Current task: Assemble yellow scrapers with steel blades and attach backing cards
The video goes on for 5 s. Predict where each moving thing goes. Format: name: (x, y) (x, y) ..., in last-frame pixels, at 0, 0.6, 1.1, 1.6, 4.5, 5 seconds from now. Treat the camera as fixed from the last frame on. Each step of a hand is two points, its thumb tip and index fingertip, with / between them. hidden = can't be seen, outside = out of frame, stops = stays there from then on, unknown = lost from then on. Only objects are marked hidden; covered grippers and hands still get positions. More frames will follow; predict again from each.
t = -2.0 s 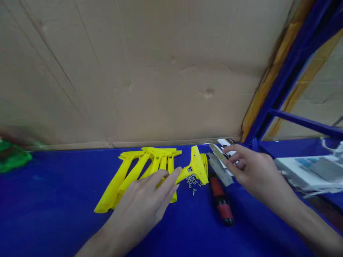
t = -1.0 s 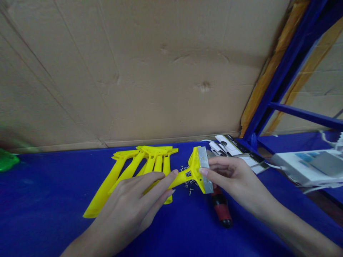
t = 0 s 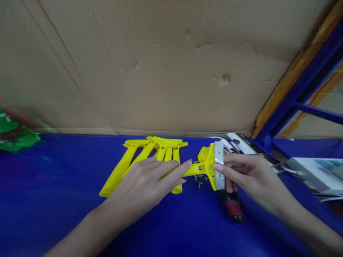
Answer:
yellow scraper handle: (192, 170) (192, 168) (194, 168) (194, 168) (185, 148) (184, 149)
steel scraper blade: (219, 166) (219, 167) (220, 168) (221, 168) (237, 155) (237, 156)
left hand: (180, 179)/(188, 166) (167, 171)/(189, 162) (170, 172)/(190, 162) (171, 173)/(190, 163) unknown
right hand: (208, 170)/(217, 176) (211, 167)/(220, 183) (212, 170)/(219, 177) (213, 167)/(215, 162) (226, 153)/(229, 154) (228, 154)/(231, 155)

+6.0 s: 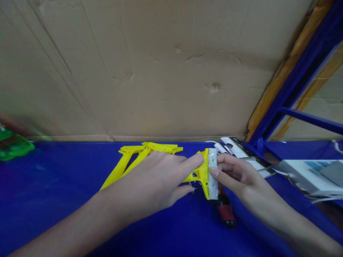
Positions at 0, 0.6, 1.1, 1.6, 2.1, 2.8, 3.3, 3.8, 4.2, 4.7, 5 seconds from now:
yellow scraper handle: (199, 173) (189, 170) (188, 171) (192, 176) (168, 180) (159, 170) (158, 172) (162, 174) (166, 173) (169, 176) (169, 176)
steel scraper blade: (213, 173) (214, 166) (211, 171) (214, 175) (195, 178) (184, 167) (183, 167) (187, 170) (190, 170) (194, 173) (194, 173)
yellow clamp plate: hidden hidden hidden hidden hidden hidden (209, 163) (210, 159) (211, 157) (221, 171) (211, 167)
left hand: (188, 183)/(197, 161) (175, 168)/(186, 162) (185, 174)/(188, 167) unknown
right hand: (202, 172)/(209, 171) (208, 165)/(215, 165) (203, 174)/(211, 169) (206, 174)/(209, 161) (188, 178)/(196, 151) (203, 157)/(204, 150) (212, 160)/(211, 158) (215, 158)/(212, 154) (214, 161)/(217, 159) (212, 164)/(224, 170) (206, 160)/(214, 169)

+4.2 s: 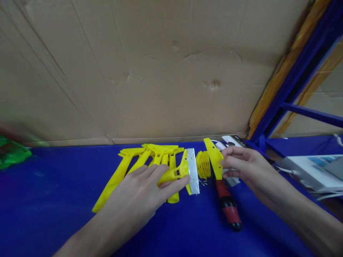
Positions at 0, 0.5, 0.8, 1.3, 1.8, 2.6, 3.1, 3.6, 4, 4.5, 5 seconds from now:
yellow scraper handle: (168, 176) (172, 179) (171, 179) (173, 179) (175, 179) (178, 172) (175, 166) (172, 169) (173, 168) (165, 163) (167, 167)
steel scraper blade: (193, 171) (197, 175) (197, 175) (200, 190) (203, 172) (205, 169) (195, 167) (195, 170) (196, 168) (184, 163) (185, 168)
yellow clamp plate: (214, 158) (225, 173) (214, 169) (198, 172) (196, 174) (199, 169) (189, 167) (189, 170) (189, 168) (178, 163) (179, 168)
left hand: (153, 182)/(187, 178) (161, 182)/(191, 180) (165, 184)/(192, 180) (172, 184)/(192, 181) (174, 186)/(190, 180) (163, 177)/(193, 174) (163, 174)/(182, 174) (163, 175)/(183, 176) (162, 175)/(181, 174) (156, 171)/(172, 169) (156, 175)/(174, 176)
right hand: (218, 162)/(220, 159) (216, 165)/(228, 171) (209, 162)/(217, 170) (193, 175)/(201, 165) (188, 180)/(198, 171) (193, 170)/(203, 168) (213, 176)/(210, 176) (214, 182)/(207, 184) (211, 179)/(208, 180) (197, 186)/(193, 187) (199, 186)/(195, 187)

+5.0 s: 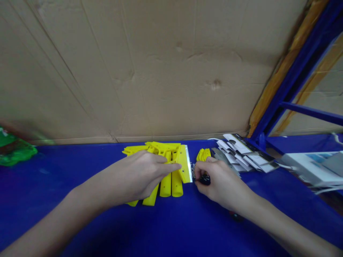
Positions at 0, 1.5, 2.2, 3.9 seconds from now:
yellow scraper handle: (171, 162) (176, 169) (167, 170) hidden
left hand: (161, 170)/(178, 171) (169, 181)/(187, 174) (156, 180)/(179, 172) unknown
right hand: (201, 181)/(198, 181) (199, 180)/(201, 197) (207, 174)/(207, 180) (204, 175)/(203, 181)

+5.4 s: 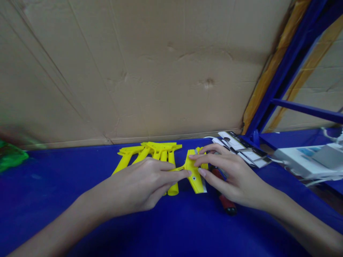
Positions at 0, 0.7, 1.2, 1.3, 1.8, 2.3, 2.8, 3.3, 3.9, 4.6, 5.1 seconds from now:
yellow scraper handle: (178, 169) (178, 170) (180, 174) (180, 174) (180, 178) stops
steel scraper blade: (203, 180) (203, 171) (209, 174) (208, 174) (209, 176) (210, 176) (209, 173) (209, 172) (209, 173) (208, 170) (208, 171)
yellow clamp plate: (194, 171) (196, 170) (201, 172) (201, 172) (202, 174) (202, 174) (202, 172) (202, 171) (201, 172) (201, 169) (200, 169)
small metal nut: (194, 178) (196, 178) (202, 183) (201, 183) hidden hidden hidden hidden hidden hidden hidden
left hand: (172, 179)/(190, 179) (170, 178)/(191, 178) (169, 179)/(195, 181) (167, 178)/(194, 180) (160, 181)/(200, 184) (159, 182)/(196, 188) (161, 182)/(193, 187) (158, 183)/(191, 188) (160, 184)/(198, 186) (161, 183)/(196, 184) (161, 184)/(194, 186)
right hand: (202, 169)/(192, 168) (204, 154)/(206, 152) (195, 168)/(202, 169) (195, 168)/(203, 170) (195, 170)/(201, 168) (197, 171)/(200, 166) (196, 171)/(200, 164) (195, 169)/(201, 164) (195, 167)/(200, 165) (198, 165)/(199, 162) (197, 168)/(198, 164)

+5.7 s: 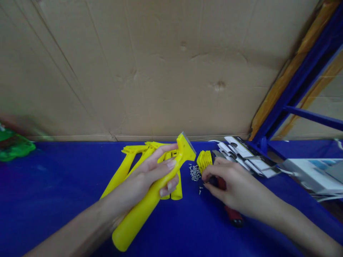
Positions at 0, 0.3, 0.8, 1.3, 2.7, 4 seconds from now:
yellow scraper handle: (153, 196) (148, 203) (151, 207) (157, 207) (150, 201) (164, 215)
steel scraper blade: (189, 143) (181, 150) (185, 154) (191, 154) (181, 150) (196, 159)
small screw: hidden hidden (197, 172) (197, 171) (185, 162) (204, 182)
left hand: (179, 158)/(180, 147) (173, 166)/(169, 153) (175, 171)/(176, 159) (182, 175)/(182, 162) (172, 167)/(171, 154) (187, 182)/(189, 172)
right hand: (210, 181)/(204, 183) (204, 186)/(196, 186) (204, 169)/(196, 175) (198, 172)/(195, 175) (200, 194)/(196, 196) (191, 172)/(198, 169)

